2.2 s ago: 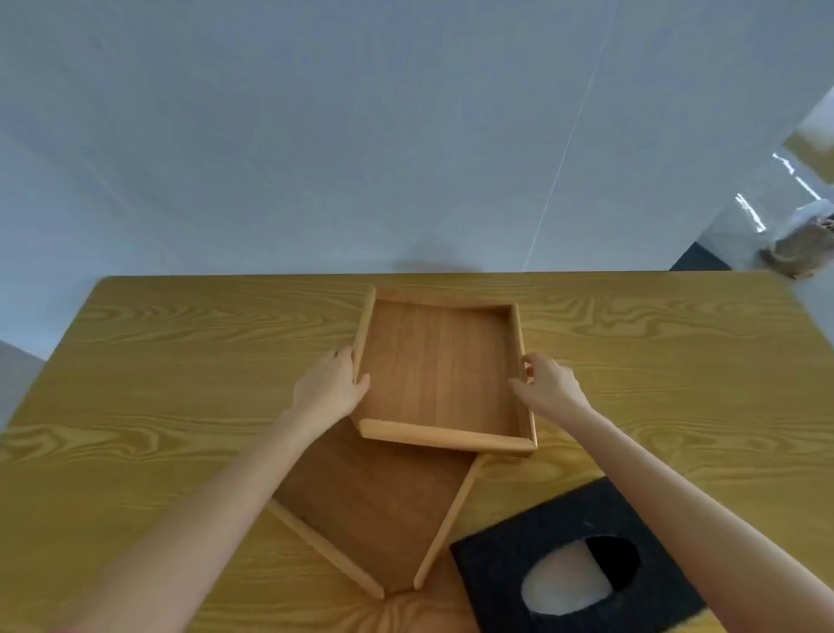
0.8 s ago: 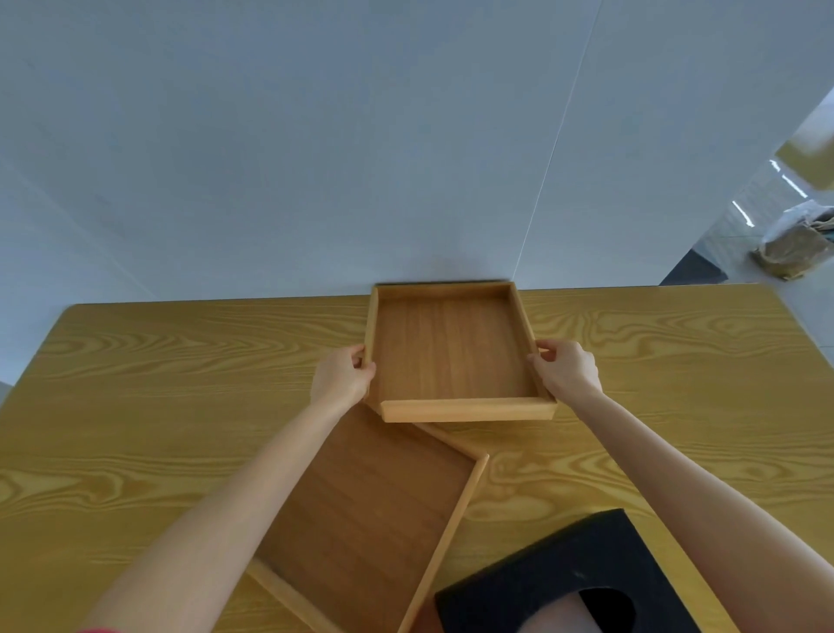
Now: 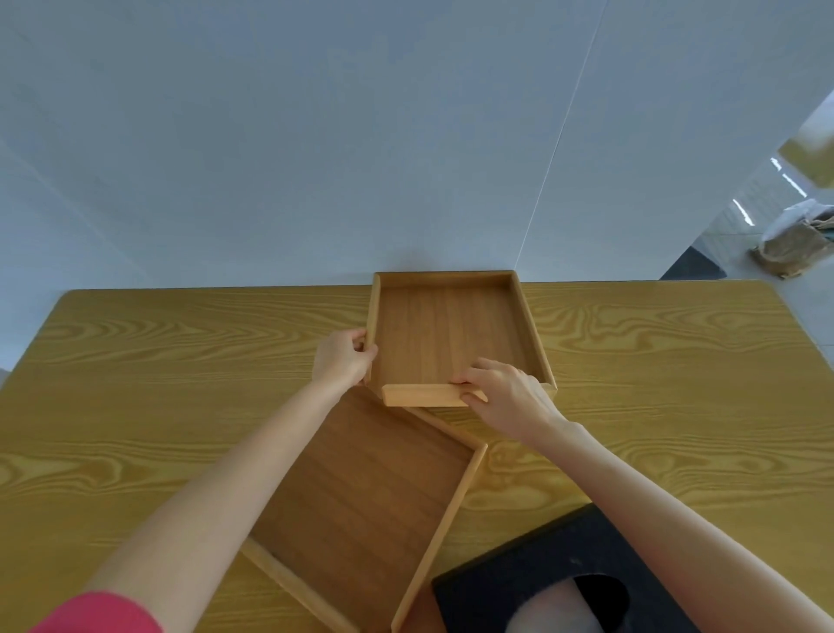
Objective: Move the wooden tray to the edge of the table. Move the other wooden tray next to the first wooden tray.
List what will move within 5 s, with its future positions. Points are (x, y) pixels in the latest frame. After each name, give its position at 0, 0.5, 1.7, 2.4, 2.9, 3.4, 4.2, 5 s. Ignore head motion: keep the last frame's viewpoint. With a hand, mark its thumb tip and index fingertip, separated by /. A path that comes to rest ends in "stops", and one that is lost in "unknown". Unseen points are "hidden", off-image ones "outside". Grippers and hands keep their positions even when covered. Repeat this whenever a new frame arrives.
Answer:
square wooden tray: (358, 506) (358, 506) (270, 456) (267, 451) (257, 449) (266, 423) (294, 347) (284, 351)
left hand: (374, 345)/(363, 324) (397, 437)/(383, 401) (341, 494)/(354, 463) (327, 513)/(334, 470) (249, 544)/(268, 513) (222, 511)/(250, 487) (253, 408)/(275, 393) (272, 439)/(284, 396)
right hand: (460, 384)/(445, 368) (464, 388)/(450, 372) (466, 401)/(452, 389) (412, 455)/(394, 415) (355, 508)/(337, 496) (334, 542)/(321, 528) (357, 434)/(341, 422) (346, 438)/(348, 386)

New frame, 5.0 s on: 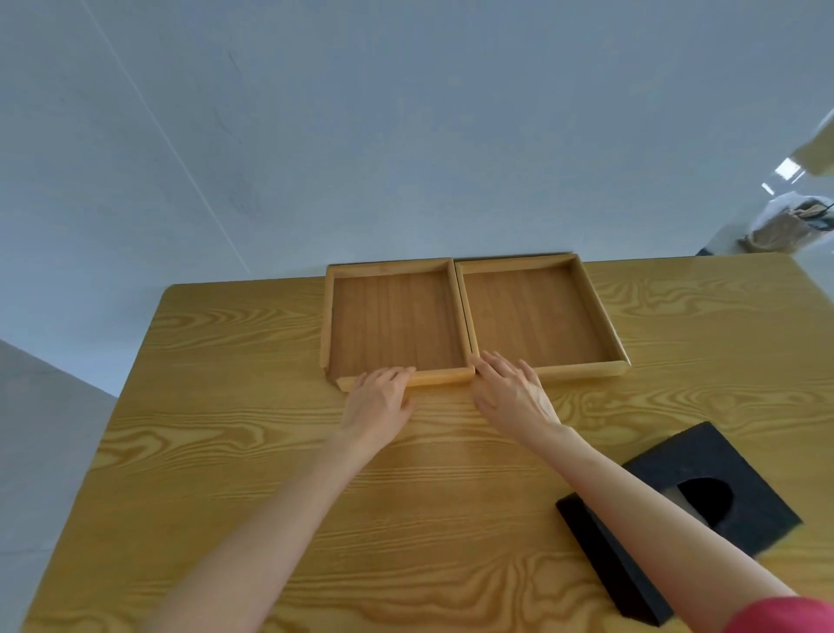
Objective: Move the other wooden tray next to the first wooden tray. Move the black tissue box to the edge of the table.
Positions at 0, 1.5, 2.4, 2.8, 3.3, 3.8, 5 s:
black tissue box: (680, 516) (616, 525) (453, 502) (452, 498) (446, 495) (334, 454) (208, 340)
left hand: (415, 390)/(415, 357) (573, 504)/(551, 442) (410, 472)/(399, 416) (389, 497)/(362, 470) (379, 501)/(362, 484) (271, 462)/(270, 453) (159, 344)/(153, 335)
right hand: (476, 387)/(470, 345) (602, 484)/(573, 438) (458, 456)/(449, 412) (525, 484)/(531, 456) (517, 489)/(513, 477) (404, 444)/(406, 434) (257, 336)/(288, 318)

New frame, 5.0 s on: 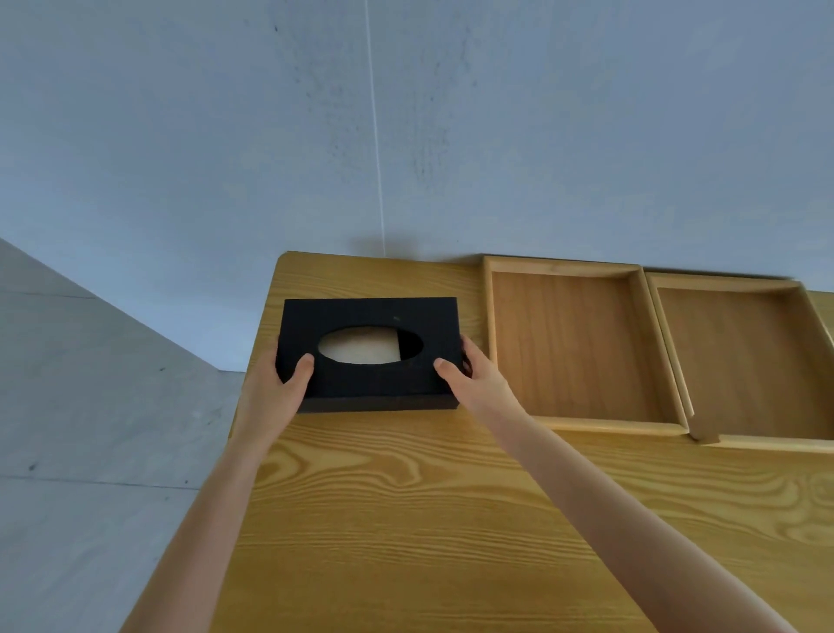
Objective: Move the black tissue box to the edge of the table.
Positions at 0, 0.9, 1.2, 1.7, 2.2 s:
black tissue box: (370, 351) (354, 309) (348, 279) (347, 270) (346, 278)
left hand: (310, 349)/(293, 329) (355, 341)/(322, 319) (342, 319)/(316, 281) (332, 305)/(309, 262) (367, 297)/(335, 233)
right hand: (434, 356)/(456, 328) (418, 358)/(409, 310) (405, 316)/(398, 269) (395, 310)/(391, 261) (431, 325)/(441, 258)

